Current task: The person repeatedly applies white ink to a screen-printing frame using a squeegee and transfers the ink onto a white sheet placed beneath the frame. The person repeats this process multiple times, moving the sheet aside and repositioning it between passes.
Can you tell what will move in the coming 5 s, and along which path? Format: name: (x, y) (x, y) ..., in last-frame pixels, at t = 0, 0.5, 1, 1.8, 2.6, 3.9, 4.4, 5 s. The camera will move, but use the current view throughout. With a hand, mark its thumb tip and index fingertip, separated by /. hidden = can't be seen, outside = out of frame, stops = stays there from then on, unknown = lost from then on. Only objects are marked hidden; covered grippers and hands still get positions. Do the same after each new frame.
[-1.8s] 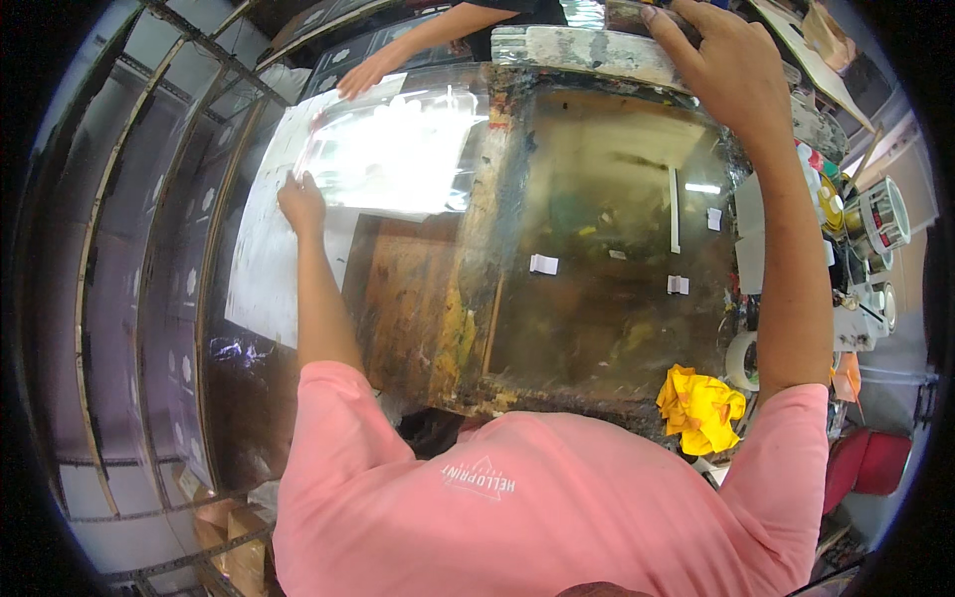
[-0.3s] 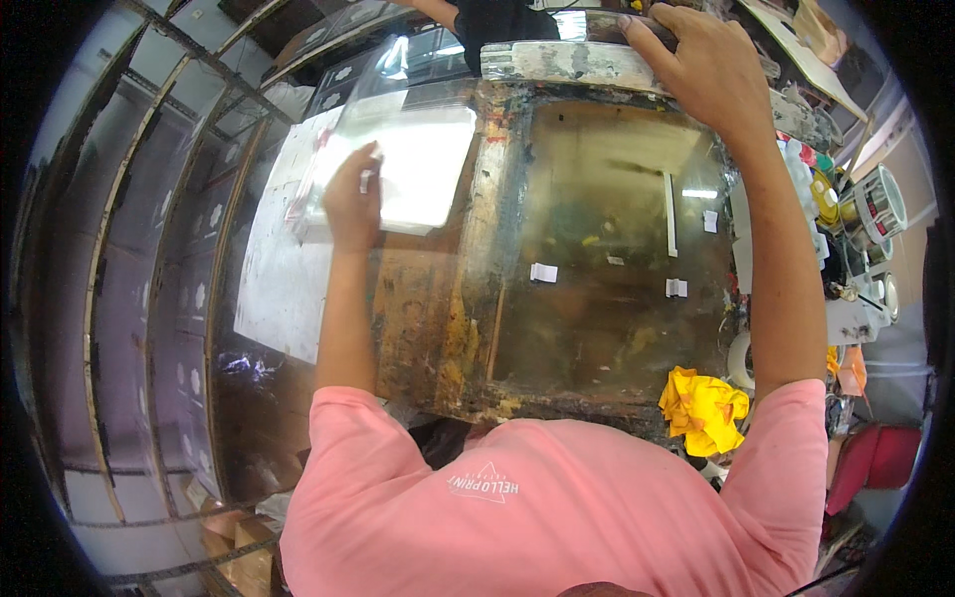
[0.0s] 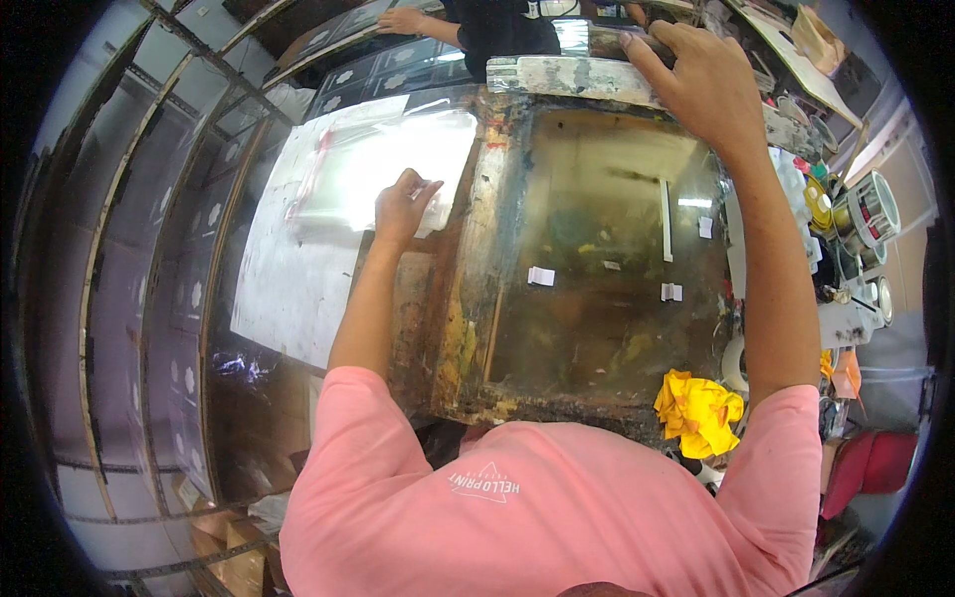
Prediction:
wooden screen-printing frame: (619, 81) (619, 75) (640, 83) (630, 106) (609, 108) (616, 199) (613, 197) (624, 189)
wooden squeegee: (634, 45) (635, 38) hidden hidden hidden (629, 245) (622, 129) (629, 243)
clear plastic sheet: (385, 169) (392, 168) (593, 211) (632, 213) (627, 219) hidden hidden hidden
left hand: (434, 183)/(418, 188) (430, 153)/(423, 154) (652, 279)/(634, 245) (682, 333)/(664, 252) (682, 338)/(675, 261) (560, 312)/(520, 256) (565, 310)/(516, 240) (566, 264)/(516, 217)
right hand: (633, 46)/(658, 42) (630, 36)/(667, 55) (628, 38)/(667, 55) (626, 22)/(662, 40) (629, 25)/(667, 47) (608, 259)/(616, 236) (604, 136)/(615, 126) (622, 248)/(639, 231)

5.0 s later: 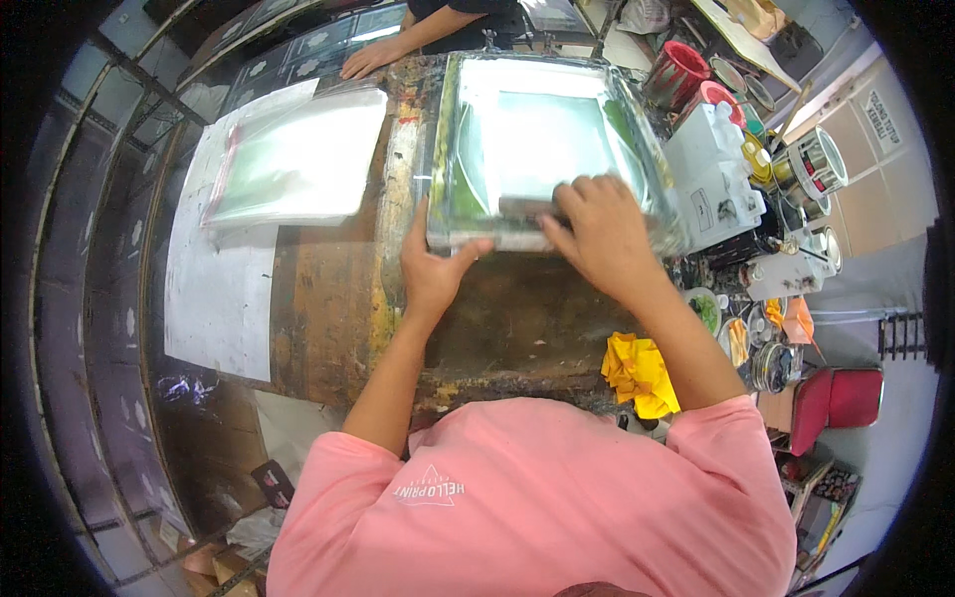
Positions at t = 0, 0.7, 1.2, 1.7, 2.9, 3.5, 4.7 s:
wooden screen-printing frame: (546, 152) (564, 37) (527, 25) (535, 27) (568, 44) (549, 55) (542, 56)
wooden squeegee: (555, 207) (556, 87) outside outside hidden hidden hidden
clear plastic sheet: hidden (558, 153) (474, 145) (316, 153) (331, 16) hidden hidden
clear plastic sheet: hidden hidden hidden hidden (503, 166) (533, 180) (523, 187)
left hand: (490, 236)/(433, 192) (495, 232)/(449, 198) (353, 180)/(322, 149) (244, 187)/(205, 181) (553, 228)/(536, 187) (586, 280)/(551, 205) (573, 236)/(547, 185)
right hand: (549, 214)/(566, 194) outside outside/(591, 3) outside/(596, 6) outside/(588, 12) outside/(582, 1) (552, 3)/(593, 11)

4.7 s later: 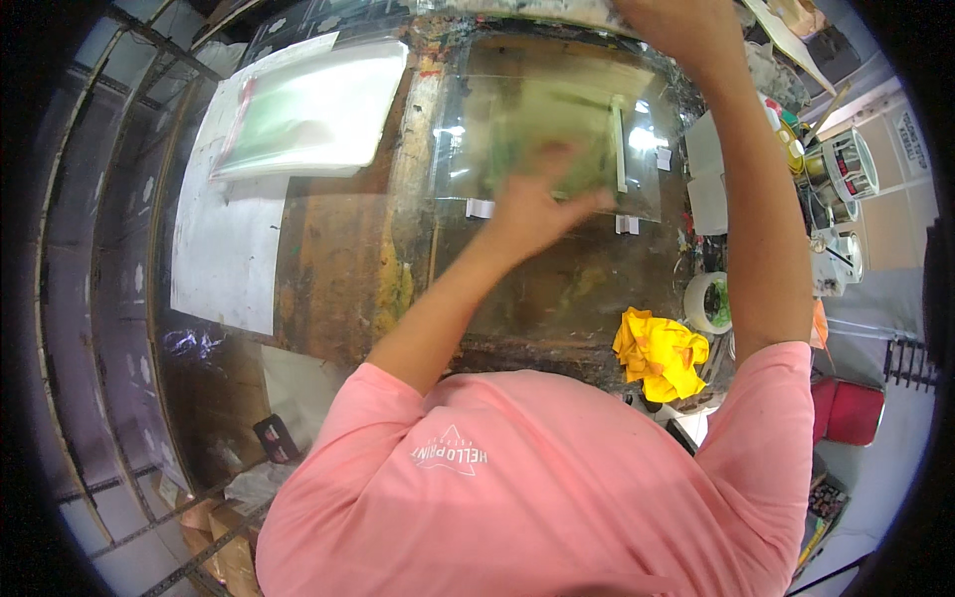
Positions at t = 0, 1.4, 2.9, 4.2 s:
wooden screen-printing frame: (575, 10) (565, 121) outside (578, 3)
wooden squeegee: hidden (573, 76) outside outside
clear plastic sheet: (546, 146) hidden (583, 97) outside
left hand: (596, 202)/(572, 147) (509, 244)/(452, 176) (442, 83)/(441, 107) (338, 125)/(335, 121)
right hand: outside (558, 88)/(571, 78) outside outside

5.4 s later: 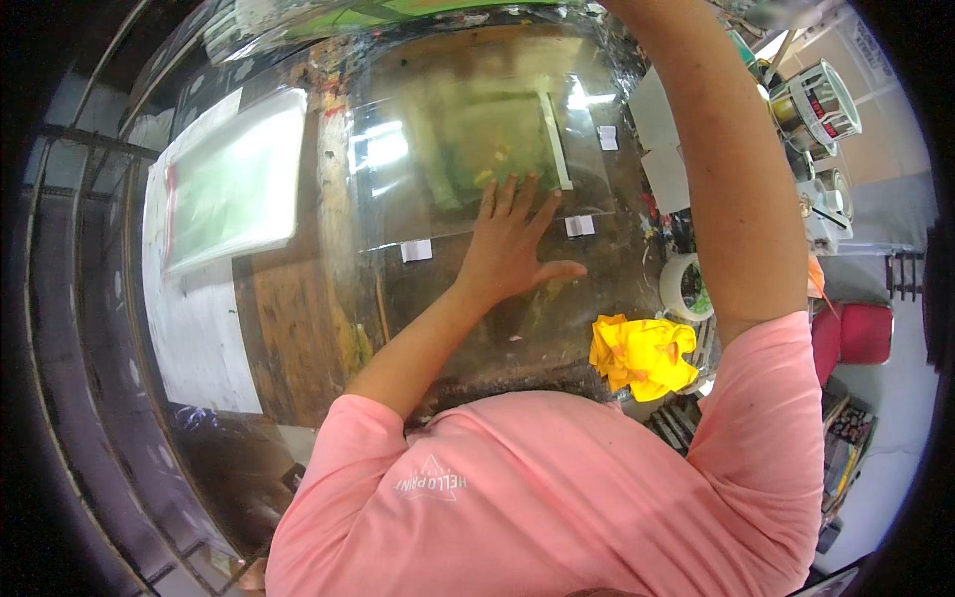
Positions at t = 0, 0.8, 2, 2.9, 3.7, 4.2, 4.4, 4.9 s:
wooden screen-printing frame: (433, 12) (470, 84) (485, 123) (478, 92) outside outside outside outside
wooden squeegee: hidden (466, 45) (472, 31) (493, 88) outside outside outside outside
clear plastic sheet: (477, 161) (441, 233) (441, 233) (441, 233) (450, 113) (262, 158) stops
left hand: (579, 274)/(555, 191) (361, 150)/(302, 114) (454, 275)/(378, 211) (404, 187)/(327, 153) (310, 124)/(318, 132) (200, 184)/(190, 194) (238, 210)/(209, 211) (259, 195)/(250, 202)
right hand: outside (449, 35)/(496, 6) (456, 46)/(472, 34) (477, 98)/(509, 71) outside outside outside outside

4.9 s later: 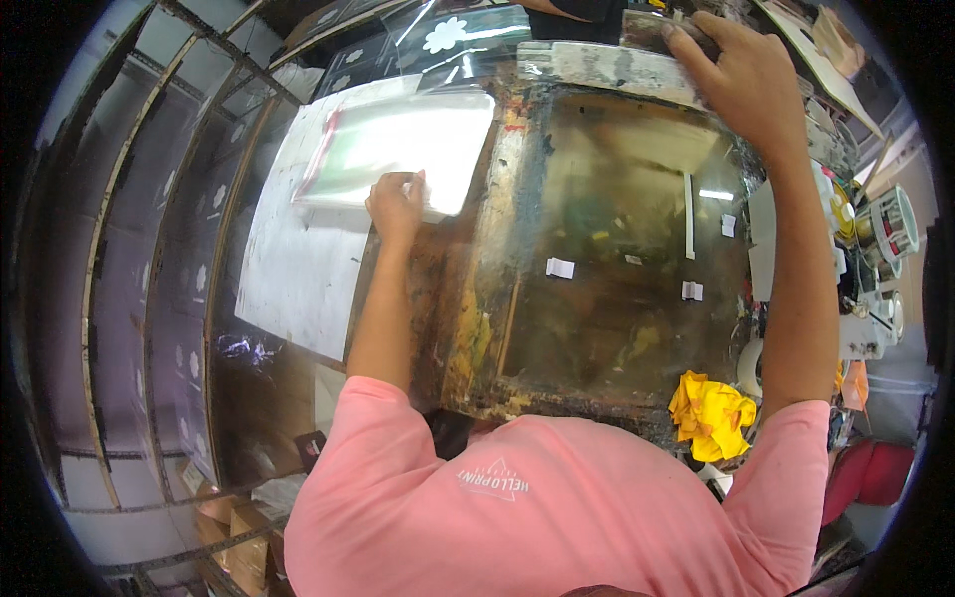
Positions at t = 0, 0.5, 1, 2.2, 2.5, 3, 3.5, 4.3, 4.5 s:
wooden screen-printing frame: (649, 72) (679, 73) (660, 89) (651, 188) (641, 191) (643, 190) (642, 188) (665, 88) (658, 68)
wooden squeegee: (667, 34) hidden hidden (651, 242) (644, 273) (637, 115) (649, 230) (672, 49) (666, 30)
clear plastic sheet: (397, 152) (528, 177) (631, 211) hidden hidden hidden hidden (651, 194) (651, 193)
left hand: (423, 173)/(410, 177) (606, 232)/(586, 207) (667, 324)/(653, 246) (591, 278)/(554, 226) (575, 302)/(537, 243) (579, 303)/(535, 230) (578, 298)/(534, 229) (541, 241)/(520, 223) (559, 219)/(554, 212)
right hand: (667, 32)/(690, 19) (672, 23)/(705, 42) (672, 13)/(702, 32) (644, 253)/(651, 225) (626, 294)/(634, 269) (626, 121)/(641, 115) (630, 245)/(650, 229) (674, 51)/(709, 67) (673, 28)/(711, 53)

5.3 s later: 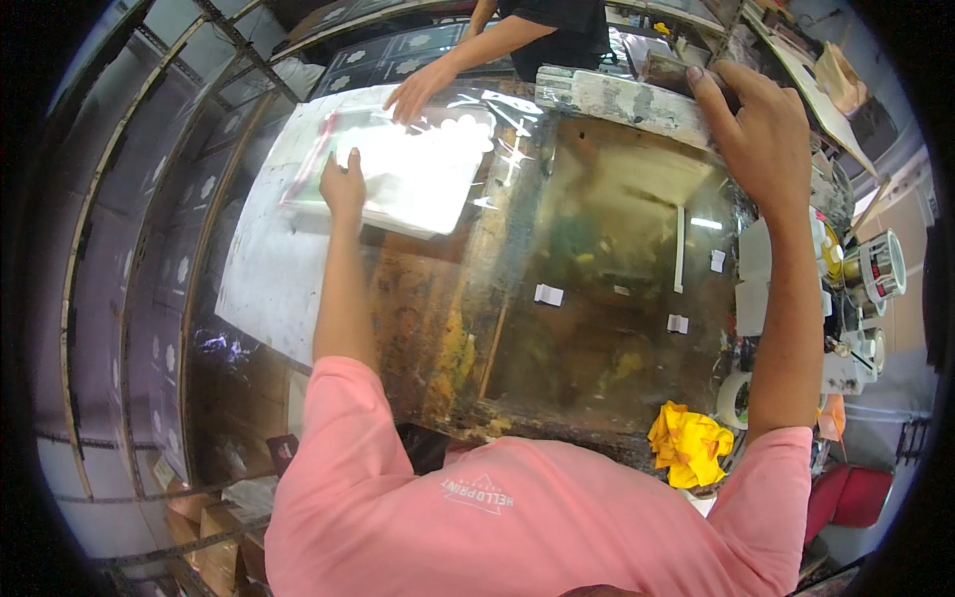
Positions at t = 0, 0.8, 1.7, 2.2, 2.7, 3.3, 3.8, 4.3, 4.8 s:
wooden screen-printing frame: (657, 107) (681, 116) (668, 129) (669, 133) (649, 216) (633, 224) (635, 223) (644, 224) (681, 155)
wooden squeegee: (686, 78) (682, 75) hidden hidden (647, 262) (637, 209) (636, 153) (636, 286) (680, 110)
clear plastic sheet: (425, 157) (505, 46) hidden hidden hidden hidden hidden hidden hidden
clear plastic sheet: hidden (401, 168) (624, 240) (620, 243) hidden hidden hidden hidden (647, 238)
left hand: (354, 147)/(337, 153) (436, 175)/(433, 171) (667, 362)/(664, 286) (667, 359)/(663, 290) (583, 294)/(542, 234) (558, 331)/(526, 263) (563, 330)/(525, 254) (570, 309)/(526, 244) (532, 258)/(500, 224)
right hand: (695, 79)/(718, 81) (680, 79)/(710, 81) (696, 45)/(721, 69) (689, 56)/(717, 78) (637, 273)/(652, 260) (616, 220)/(629, 204) (625, 158)/(636, 147) (625, 292)/(647, 275) (676, 109)/(707, 108)

